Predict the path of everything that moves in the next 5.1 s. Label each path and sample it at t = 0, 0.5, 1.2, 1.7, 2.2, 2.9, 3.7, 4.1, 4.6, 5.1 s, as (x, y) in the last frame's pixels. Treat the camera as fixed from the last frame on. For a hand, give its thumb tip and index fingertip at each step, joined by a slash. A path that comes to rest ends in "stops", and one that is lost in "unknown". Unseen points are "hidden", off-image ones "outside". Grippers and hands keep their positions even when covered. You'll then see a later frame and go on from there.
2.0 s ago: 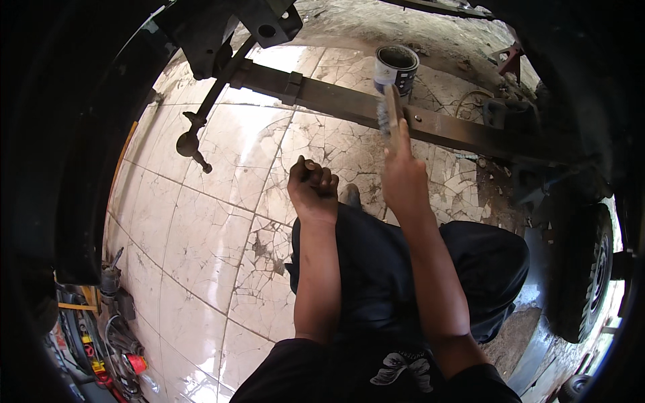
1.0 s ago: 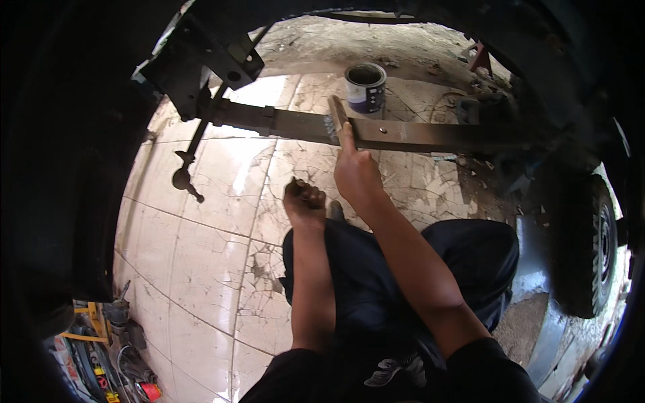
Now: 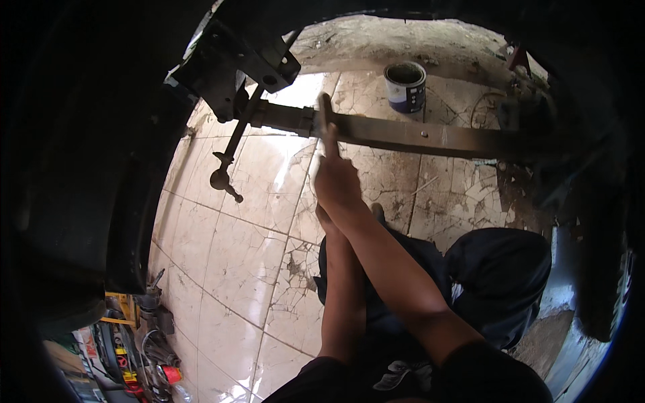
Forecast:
wooden-handled wire brush: (326, 121) (317, 117) (448, 141) (475, 135) (483, 127) (525, 156) (444, 182) (435, 201) (441, 191) (441, 191)
dark folded sandpaper: hidden hidden (376, 189) (364, 193) (373, 193) (386, 198) (400, 202) (412, 203) (420, 209) (426, 202)
left hand: (324, 189)/(335, 179) (332, 196)/(341, 198) (374, 174)/(378, 185) (364, 179)/(368, 188) (372, 179)/(375, 187) (385, 184)/(389, 192) (398, 188)/(402, 196) (418, 193)/(418, 202) (422, 211)/(423, 207) (428, 201)/(426, 199)
right hand: (318, 158)/(333, 127) (309, 149)/(330, 120) (450, 177)/(458, 147) (476, 169)/(486, 139) (485, 161)/(495, 132) (525, 186)/(529, 150) (447, 214)/(454, 184) (446, 220)/(445, 201) (427, 221)/(429, 201) (435, 207)/(436, 200)

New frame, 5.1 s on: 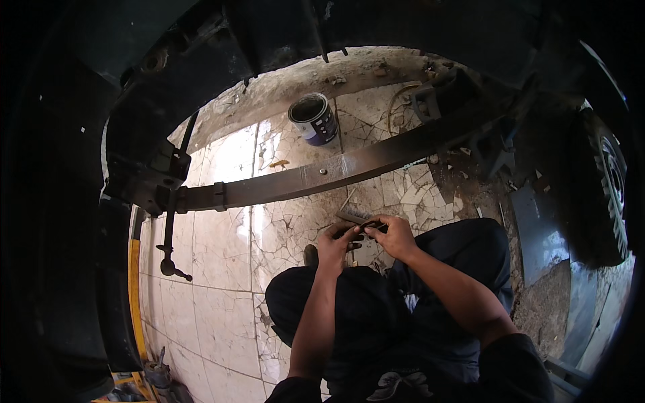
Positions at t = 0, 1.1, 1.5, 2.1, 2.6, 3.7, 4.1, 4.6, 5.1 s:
left hand: (357, 228)/(356, 225) (358, 241)/(355, 231) (361, 236)/(360, 229) (361, 233)/(360, 225) (359, 230)/(358, 225) (367, 230)/(368, 223) (364, 227)/(364, 223) (357, 224)/(361, 224) (357, 223)/(362, 224)
right hand: (366, 230)/(368, 223) (366, 235)/(366, 227) (370, 231)/(370, 225) (374, 230)/(368, 224) (370, 229)/(366, 224) (375, 219)/(374, 221) (374, 219)/(372, 223) (367, 227)/(368, 225) (368, 232)/(367, 231)

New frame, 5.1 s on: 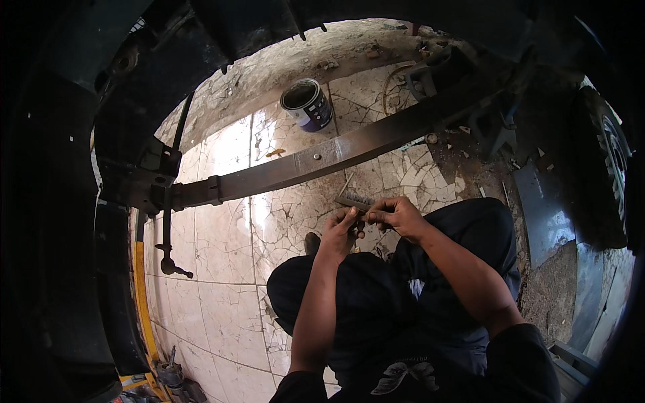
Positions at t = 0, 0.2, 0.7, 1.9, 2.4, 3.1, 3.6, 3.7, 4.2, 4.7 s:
dark folded sandpaper: (354, 217) (351, 219) (351, 214) (363, 201) (318, 154) (329, 150) stops
small torn piece of sandpaper: hidden (364, 224) (364, 216) (407, 151) (381, 137) (375, 124) (369, 121) (365, 124) (376, 137) (375, 133)
left hand: (356, 208)/(362, 209) (353, 211)/(356, 214) (352, 207)/(356, 211) (371, 195)/(376, 193) (344, 166)/(314, 135) (346, 166)/(319, 137) (347, 167)/(320, 137) (345, 167)/(318, 138) (345, 167)/(318, 139) (343, 163)/(323, 142)
right hand: (369, 217)/(367, 216) (370, 222)/(366, 220) (366, 217)/(363, 212) (404, 155)/(405, 145) (382, 143)/(378, 136) (374, 129)/(372, 122) (367, 125)/(369, 118) (366, 127)/(367, 120) (374, 136)/(377, 129) (374, 133)/(377, 125)

